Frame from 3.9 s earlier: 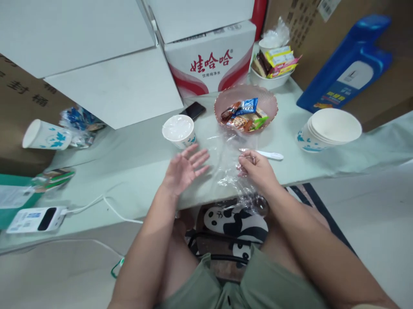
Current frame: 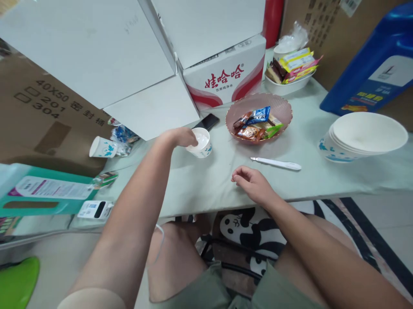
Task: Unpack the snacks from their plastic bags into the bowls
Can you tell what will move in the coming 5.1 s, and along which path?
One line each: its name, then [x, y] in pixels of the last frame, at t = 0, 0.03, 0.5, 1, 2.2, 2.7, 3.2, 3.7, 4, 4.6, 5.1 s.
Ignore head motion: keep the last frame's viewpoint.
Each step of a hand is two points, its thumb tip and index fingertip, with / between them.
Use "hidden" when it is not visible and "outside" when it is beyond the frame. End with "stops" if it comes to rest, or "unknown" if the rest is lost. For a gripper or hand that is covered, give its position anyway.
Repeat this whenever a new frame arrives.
clear plastic wrap: [199, 140] [200, 140] [205, 137] [206, 136] hidden hidden hidden hidden hidden hidden hidden
white utility knife: [276, 163] [276, 163] [276, 163] [276, 163] [276, 163] [276, 163] [276, 163] [273, 162] [279, 160] [249, 168] [256, 164]
green-edged biscuit packets: [105, 180] [105, 180] [105, 180] [105, 180] [105, 180] [107, 186] [207, 172] [212, 165] [219, 165] [223, 172] [224, 182]
clear plastic wrap: [105, 180] [105, 180] [105, 180] [105, 180] [105, 180] [105, 186] [206, 171] [212, 164] [219, 164] [224, 171] [224, 181]
left hand: [193, 147]/[195, 146] [194, 147]/[197, 147] [197, 144]/[202, 140] [204, 142]/[206, 138] [142, 196]/[132, 190] [124, 199]/[115, 206] [185, 182]/[182, 179] [217, 169]/[203, 153] [220, 170]/[221, 162] [226, 181]/[217, 156] [217, 175]/[211, 158]
right hand: [232, 177]/[233, 180] [232, 177]/[233, 181] [226, 179]/[227, 183] [225, 181]/[225, 184] [152, 184]/[150, 183] [118, 189]/[111, 190] [207, 177]/[214, 173] [255, 169]/[253, 161] [270, 165]/[270, 164] [242, 169]/[239, 167] [246, 165]/[247, 166]

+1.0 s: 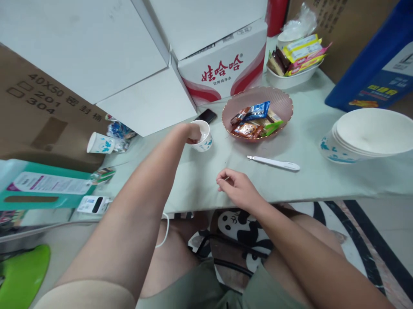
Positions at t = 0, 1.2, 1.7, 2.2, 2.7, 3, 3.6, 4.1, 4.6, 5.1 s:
white utility knife: [274, 162] [274, 162] [274, 162] [274, 162] [270, 162] [277, 160] [245, 168] [251, 164] [244, 171] [232, 178]
green-edged biscuit packets: [103, 175] [103, 175] [104, 183] [201, 172] [206, 164] [213, 164] [217, 172] [218, 182] [211, 169] [218, 172]
clear plastic wrap: [102, 175] [102, 175] [102, 183] [200, 170] [206, 163] [213, 164] [218, 171] [218, 181] [212, 168] [219, 171]
left hand: [199, 140]/[201, 135] [131, 196]/[121, 191] [115, 198]/[106, 205] [177, 182]/[174, 178] [210, 169]/[197, 152] [214, 170]/[216, 161] [220, 181]/[212, 155] [211, 175]/[205, 157] [212, 173]/[204, 155] [220, 181]/[217, 162]
right hand: [217, 182]/[217, 185] [145, 183]/[143, 181] [115, 186]/[108, 187] [200, 177]/[208, 172] [250, 169]/[248, 161] [266, 165]/[266, 165] [235, 170]/[233, 167] [239, 166]/[242, 167] [233, 170]/[235, 171] [229, 185]/[224, 173]

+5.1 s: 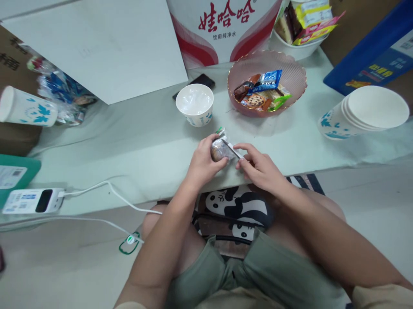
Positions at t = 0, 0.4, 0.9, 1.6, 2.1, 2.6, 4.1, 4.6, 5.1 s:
white utility knife: [237, 155] [249, 158] [276, 140] [280, 147] stops
green-edged biscuit packets: [223, 149] [219, 144] [223, 147] [234, 145] [235, 140] [234, 147] [298, 84] [269, 89] [269, 89]
clear plastic wrap: [223, 148] [219, 142] [223, 146] [236, 143] [239, 142] [234, 154] [204, 156] [215, 179] [226, 165]
left hand: [225, 159]/[221, 137] [220, 153]/[212, 134] [213, 139]/[211, 143] [195, 148]/[193, 133] [206, 146]/[207, 148] [211, 150]/[200, 143] [205, 155]/[199, 139] [191, 161]/[187, 141] [200, 161]/[197, 145]
right hand: [239, 161]/[232, 149] [255, 162]/[248, 151] [264, 147]/[260, 137] [281, 139]/[279, 130] [259, 158]/[253, 160] [248, 150]/[239, 147] [289, 92]/[302, 65] [240, 158]/[244, 142] [258, 137]/[258, 141]

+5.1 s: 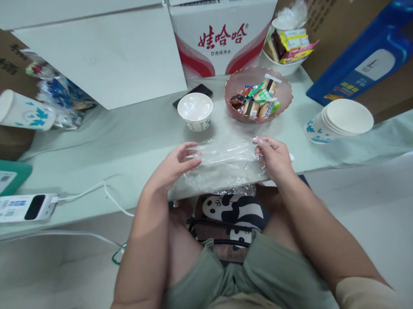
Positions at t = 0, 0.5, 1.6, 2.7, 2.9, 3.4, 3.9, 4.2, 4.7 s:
clear plastic wrap: [226, 166] [225, 163] [236, 163] [226, 181] [235, 172] [224, 166] [242, 182] [250, 168] [251, 147]
left hand: [202, 162]/[198, 149] [195, 144]/[190, 148] [194, 150]/[187, 153] [205, 174]/[211, 150] [191, 152]/[189, 139] [219, 156]/[218, 156] [210, 157]/[216, 165] [244, 153]/[230, 144] [250, 144]/[237, 118]
right hand: [253, 140]/[253, 144] [260, 142]/[264, 131] [283, 139]/[290, 147] [231, 174]/[229, 166] [242, 161]/[247, 165] [235, 157]/[242, 164] [260, 146]/[247, 161] [251, 150]/[252, 152] [266, 138]/[271, 134]

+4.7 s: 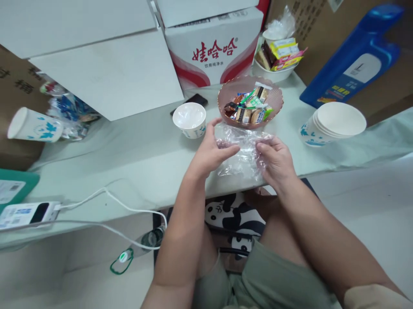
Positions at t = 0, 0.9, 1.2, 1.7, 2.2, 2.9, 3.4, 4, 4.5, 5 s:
clear plastic wrap: [241, 153] [216, 162] [222, 160] [225, 151] [221, 167] [180, 121] [174, 122] [166, 123] hidden hidden
left hand: [241, 149]/[228, 125] [200, 152]/[202, 156] [215, 165]/[212, 157] [224, 157]/[221, 156] [217, 159]/[222, 166] [178, 135]/[177, 138] [176, 132]/[183, 138] [155, 141]/[160, 148] [123, 153]/[128, 163] [122, 160]/[120, 169]
right hand: [256, 143]/[262, 139] [237, 151]/[236, 157] [236, 156]/[238, 150] [224, 159]/[226, 155] [232, 165]/[231, 170] [191, 123]/[186, 125] [194, 133]/[192, 134] [135, 94]/[153, 108] [78, 127]/[67, 106] unknown

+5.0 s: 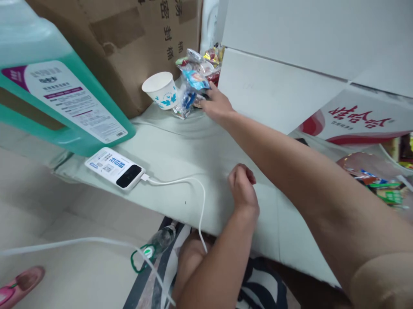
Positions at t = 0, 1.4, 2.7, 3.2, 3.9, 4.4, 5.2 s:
blue snack packets: hidden hidden [341, 228] [358, 234] [355, 231] [363, 233] [351, 240]
clear plastic wrap: hidden hidden [346, 228] [366, 234] [377, 240] [383, 242] [379, 251]

